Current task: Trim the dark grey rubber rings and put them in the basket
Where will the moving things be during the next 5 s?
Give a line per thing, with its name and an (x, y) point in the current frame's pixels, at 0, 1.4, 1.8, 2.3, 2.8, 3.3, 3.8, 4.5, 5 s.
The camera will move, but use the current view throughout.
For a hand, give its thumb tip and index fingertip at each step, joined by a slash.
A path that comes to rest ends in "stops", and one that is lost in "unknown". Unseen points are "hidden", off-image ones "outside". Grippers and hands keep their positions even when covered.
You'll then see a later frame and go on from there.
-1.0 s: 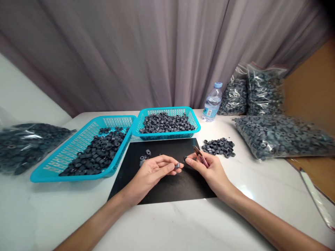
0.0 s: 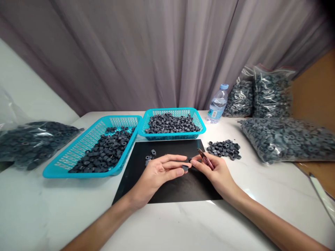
small reddish metal trimming snips: (206, 160) (228, 146) (258, 132) (228, 145) (207, 161) (212, 159) (211, 160) stops
dark grey rubber ring: (185, 169) (186, 174) (222, 164) hidden hidden hidden hidden hidden hidden
dark grey rubber ring: (190, 160) (211, 142) (239, 125) (212, 139) (191, 164) (191, 161) (193, 163) stops
left hand: (186, 170)/(187, 159) (187, 177)/(189, 172) (222, 165)/(229, 165) (198, 155)/(199, 148) (194, 170)/(196, 162) (192, 165)/(197, 159) (193, 163)/(195, 155) (192, 161)/(198, 161) (195, 168)/(194, 158)
right hand: (193, 160)/(194, 166) (213, 146)/(213, 148) (243, 127)/(241, 132) (216, 141)/(214, 146) (194, 163)/(196, 171) (199, 162)/(201, 167) (197, 165)/(198, 159) (199, 163)/(200, 169) (200, 162)/(201, 170)

